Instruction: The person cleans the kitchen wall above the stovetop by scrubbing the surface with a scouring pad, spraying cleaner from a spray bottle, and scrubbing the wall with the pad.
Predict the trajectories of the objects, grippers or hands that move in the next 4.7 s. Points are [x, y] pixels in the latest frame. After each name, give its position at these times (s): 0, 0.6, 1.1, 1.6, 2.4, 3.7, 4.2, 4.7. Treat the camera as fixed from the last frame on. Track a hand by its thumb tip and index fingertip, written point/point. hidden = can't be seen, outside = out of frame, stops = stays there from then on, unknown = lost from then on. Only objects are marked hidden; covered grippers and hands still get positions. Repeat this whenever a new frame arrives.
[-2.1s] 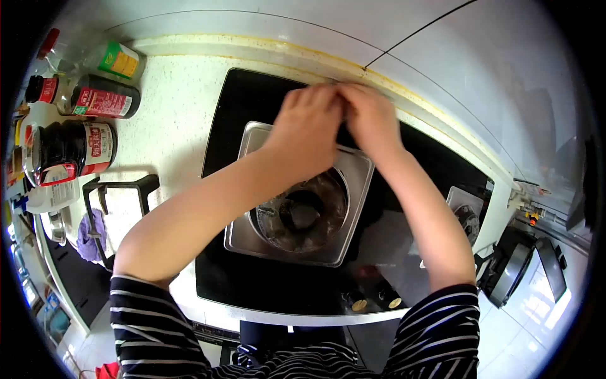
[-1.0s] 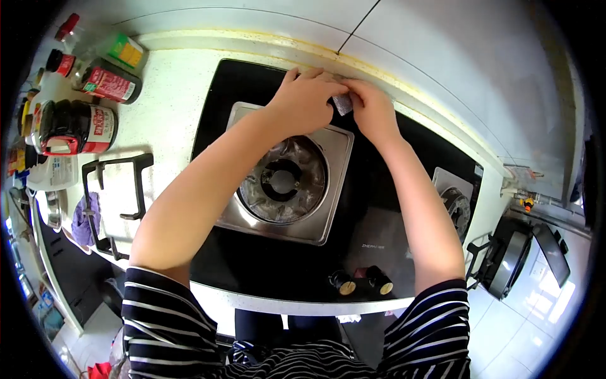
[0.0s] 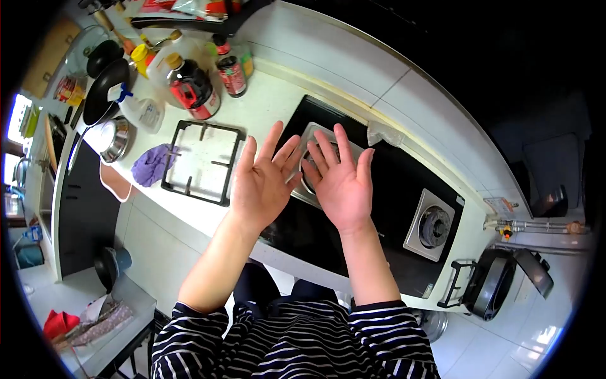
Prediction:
white spray bottle: [140, 111] [140, 111] [140, 111] [144, 105] [163, 176] [302, 155] [317, 148] [321, 154]
left hand: [251, 138]/[281, 125] [125, 130]/[150, 118] [98, 138]/[119, 125] [95, 119]/[110, 112] [130, 174]/[134, 148] [304, 161]/[297, 145] [323, 151]/[317, 136] [328, 156]/[320, 144]
right hand: [376, 148]/[336, 126] [197, 118]/[191, 108] [128, 114]/[140, 110] [119, 111]/[131, 96] [125, 152]/[134, 153] [325, 114]/[326, 114] [341, 109]/[338, 111] [346, 114]/[347, 116]

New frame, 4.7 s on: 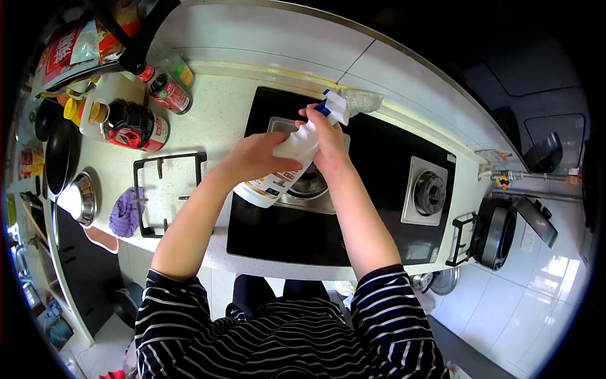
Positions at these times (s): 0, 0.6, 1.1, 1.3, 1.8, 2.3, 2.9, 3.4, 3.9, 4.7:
white spray bottle: [292, 156] [326, 174] [384, 188] [399, 189] [422, 192] [420, 199] [281, 203] [127, 214] [90, 205] [93, 179]
left hand: [299, 168]/[287, 151] [336, 187]/[320, 169] [390, 201]/[376, 182] [404, 201]/[391, 181] [426, 204]/[417, 186] [420, 212]/[412, 191] [275, 237]/[260, 204] [142, 246]/[122, 210] [99, 227]/[84, 199] [87, 195]/[79, 171]
right hand: [309, 109]/[310, 109] [355, 131]/[354, 129] [414, 155]/[409, 156] [426, 158]/[421, 159] [450, 170]/[444, 167] [447, 171]/[444, 167] [244, 212]/[252, 172] [95, 231]/[89, 204] [67, 218]/[61, 199] [74, 193]/[78, 164]

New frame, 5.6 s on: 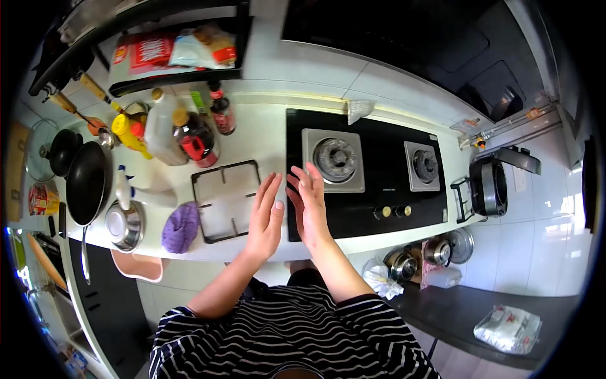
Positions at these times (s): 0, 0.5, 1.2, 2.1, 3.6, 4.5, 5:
silver scouring pad: [359, 110] [359, 110] [358, 109] [363, 108] [376, 109] [390, 113] [407, 116]
left hand: [280, 202]/[279, 176] [335, 154]/[331, 143] [371, 118]/[355, 107] [372, 115]/[378, 108] [387, 115]/[392, 110] [398, 122]/[408, 118] [412, 127]/[415, 125]
right hand: [304, 180]/[307, 163] [353, 154]/[349, 142] [387, 134]/[383, 128] [380, 124]/[384, 112] [395, 122]/[394, 115] [404, 127]/[408, 120] [426, 119]/[420, 119]

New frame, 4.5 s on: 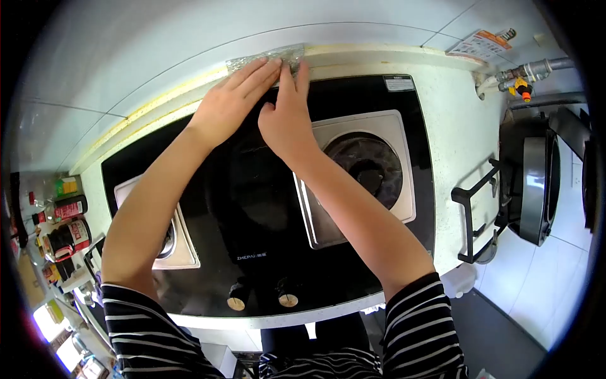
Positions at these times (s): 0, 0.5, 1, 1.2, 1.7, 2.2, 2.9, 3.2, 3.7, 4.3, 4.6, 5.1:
silver scouring pad: [268, 62] [338, 47] [284, 59] [333, 51] [402, 49] [353, 50] [360, 50] [340, 59] [402, 62] [320, 63] [313, 67] [204, 95]
left hand: [251, 92]/[275, 69] [321, 78]/[333, 68] [275, 87]/[291, 72] [317, 79]/[331, 67] [386, 72]/[395, 63] [328, 76]/[339, 64] [344, 72]/[354, 70] [314, 67]/[342, 61] [393, 85]/[402, 77] [298, 96]/[310, 82] [309, 95]/[325, 76] [205, 119]/[210, 105]
right hand: [267, 99]/[288, 69] [347, 47]/[343, 48] [299, 58]/[294, 61] [345, 55]/[339, 53] [408, 51]/[401, 48] [354, 57]/[347, 61] [363, 80]/[354, 66] [361, 78]/[356, 63] [407, 81]/[401, 66] [317, 79]/[316, 78] [329, 84]/[327, 78] [215, 112]/[216, 105]

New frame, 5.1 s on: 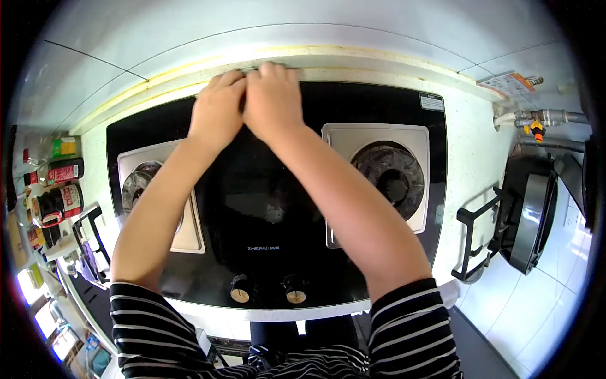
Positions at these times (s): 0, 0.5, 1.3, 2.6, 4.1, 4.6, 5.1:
silver scouring pad: [248, 72] [287, 71] [294, 71] [178, 98] [122, 122] [102, 132] [90, 139]
left hand: [239, 97]/[246, 83] [274, 92]/[282, 85] [293, 93]/[296, 83] [168, 120]/[178, 102] [114, 135]/[118, 118] [104, 146]/[103, 129] [93, 151]/[88, 140]
right hand: [251, 92]/[253, 85] [294, 89]/[292, 79] [302, 87]/[302, 74] [186, 111]/[186, 101] [130, 128]/[128, 119] [108, 138]/[108, 130] [96, 149]/[93, 139]

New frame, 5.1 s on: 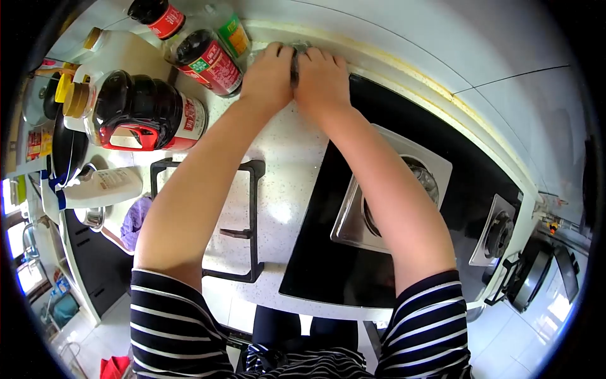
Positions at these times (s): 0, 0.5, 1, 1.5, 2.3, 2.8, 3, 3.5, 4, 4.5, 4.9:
silver scouring pad: [296, 59] [297, 55] [277, 32] [310, 40] [300, 35] [335, 42] [350, 46] [323, 37] [330, 38] [423, 82] [379, 58]
left hand: [286, 78]/[288, 58] [284, 75]/[292, 54] [293, 53]/[272, 29] [315, 69]/[300, 42] [316, 48]/[311, 38] [358, 58]/[352, 46] [370, 64]/[355, 51] [333, 45]/[330, 47] [332, 47]/[342, 47] [435, 84]/[439, 93] [371, 57]/[383, 57]
right hand: [303, 80]/[302, 64] [305, 75]/[301, 63] [286, 44]/[275, 34] [329, 61]/[311, 45] [317, 64]/[296, 46] [353, 71]/[335, 42] [364, 77]/[352, 45] [336, 62]/[325, 40] [344, 65]/[331, 50] [435, 113]/[426, 90] [389, 83]/[380, 70]

